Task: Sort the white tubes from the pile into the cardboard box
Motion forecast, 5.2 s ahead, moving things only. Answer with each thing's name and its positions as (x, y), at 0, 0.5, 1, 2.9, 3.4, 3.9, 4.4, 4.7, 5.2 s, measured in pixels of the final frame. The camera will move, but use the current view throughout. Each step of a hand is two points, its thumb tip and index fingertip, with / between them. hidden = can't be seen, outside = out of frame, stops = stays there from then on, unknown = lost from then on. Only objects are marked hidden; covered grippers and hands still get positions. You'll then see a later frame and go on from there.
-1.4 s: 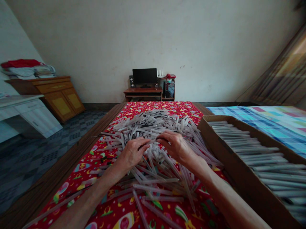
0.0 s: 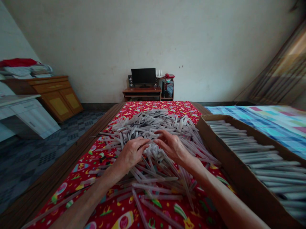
translucent white tube: (145, 144) (148, 144) (146, 144) (130, 138) (133, 142) stops
left hand: (148, 145)/(152, 142) (148, 147)/(153, 144) (148, 146)/(153, 143) (128, 129)/(126, 131) (122, 126)/(121, 137) (122, 125)/(120, 139) (119, 125)/(117, 137) stops
right hand: (157, 140)/(155, 140) (158, 138)/(159, 147) (159, 138)/(161, 146) unknown

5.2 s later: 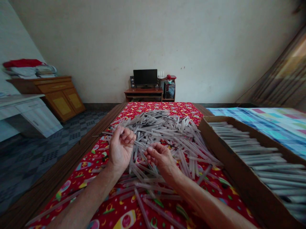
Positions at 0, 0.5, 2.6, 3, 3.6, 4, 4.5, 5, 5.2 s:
pile of white tubes: (156, 147) (156, 147) (156, 147) (156, 147) (156, 147) (156, 147) (156, 148) (155, 142) (155, 137)
left hand: (122, 125)/(121, 136) (127, 128)/(126, 140) (138, 138)/(142, 137) (144, 135)/(150, 131) outside (154, 155)/(156, 155) (164, 157)/(167, 146) (171, 186)/(185, 186) (167, 161)/(176, 160)
right hand: (148, 149)/(150, 150) (145, 151)/(147, 158) unknown

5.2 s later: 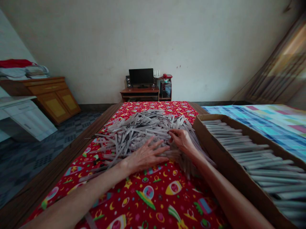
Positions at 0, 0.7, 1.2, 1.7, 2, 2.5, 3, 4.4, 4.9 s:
translucent white tube: hidden hidden hidden (128, 131) (130, 132) (133, 134) (133, 135) (141, 140) (131, 131)
left hand: (160, 161)/(169, 160) (147, 134)/(151, 133) (144, 138)/(145, 138) (131, 135)/(133, 131) (133, 135)/(135, 132) (135, 137)/(138, 134) (136, 137)/(139, 134) (146, 141)/(149, 141) (136, 131)/(135, 133)
right hand: (170, 133)/(167, 135) (175, 128)/(172, 128) (174, 131)/(170, 132) (160, 134)/(162, 131) (158, 132)/(158, 133) (161, 137)/(163, 137) (160, 150)/(160, 152) (156, 137)/(151, 134) (157, 137)/(154, 137)

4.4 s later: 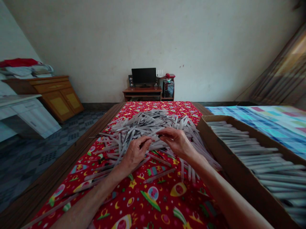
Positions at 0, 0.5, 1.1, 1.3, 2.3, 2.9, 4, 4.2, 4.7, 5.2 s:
translucent white tube: (146, 141) (136, 131) (138, 133) (138, 132) (123, 131) (126, 134) (127, 132) (134, 133) (145, 138) (136, 135)
thin dark pen refill: hidden hidden hidden hidden (153, 141) (153, 137) (147, 131) (147, 130) hidden hidden
left hand: (151, 141)/(154, 142) (141, 131)/(140, 133) (143, 133)/(142, 135) (142, 133)/(142, 134) (123, 129)/(123, 128) (117, 128)/(117, 125) (121, 128)/(121, 125) (133, 129)/(134, 130) (144, 135)/(146, 136) (136, 132)/(138, 134)
right hand: (161, 138)/(156, 135) (162, 137)/(158, 137) (162, 153)/(162, 154) (163, 149)/(164, 151) (167, 141)/(159, 143) (167, 138)/(159, 139) (161, 138)/(154, 134) (161, 135)/(156, 131) (173, 124)/(163, 124) (174, 154)/(171, 155)

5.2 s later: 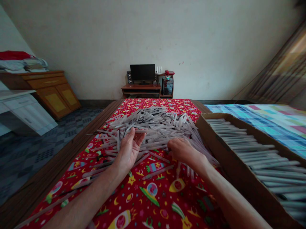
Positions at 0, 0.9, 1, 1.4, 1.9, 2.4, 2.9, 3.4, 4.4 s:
translucent white tube: (135, 132) (140, 134) (141, 134) stops
left hand: (135, 129)/(137, 131) (140, 131)/(141, 133) (140, 131)/(142, 133) (141, 132)/(142, 134) stops
right hand: (173, 151)/(170, 152) (165, 137)/(163, 137) (165, 138)/(163, 138) (164, 140)/(162, 138) (164, 139)/(162, 138) (164, 140)/(164, 140) (166, 138)/(162, 136) (166, 138)/(168, 149) (165, 139)/(165, 146)

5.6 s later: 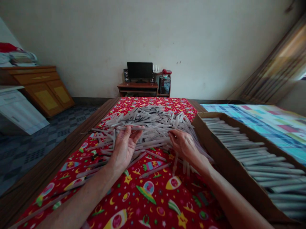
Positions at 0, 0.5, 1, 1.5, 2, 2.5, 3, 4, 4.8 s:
right hand: (170, 137)/(168, 136) (151, 151)/(153, 137) (180, 131)/(178, 132) (174, 133)/(172, 132) (169, 127)/(169, 128) (156, 134)/(155, 132) (157, 129)/(158, 141) (157, 130)/(160, 142) (157, 132)/(158, 145)

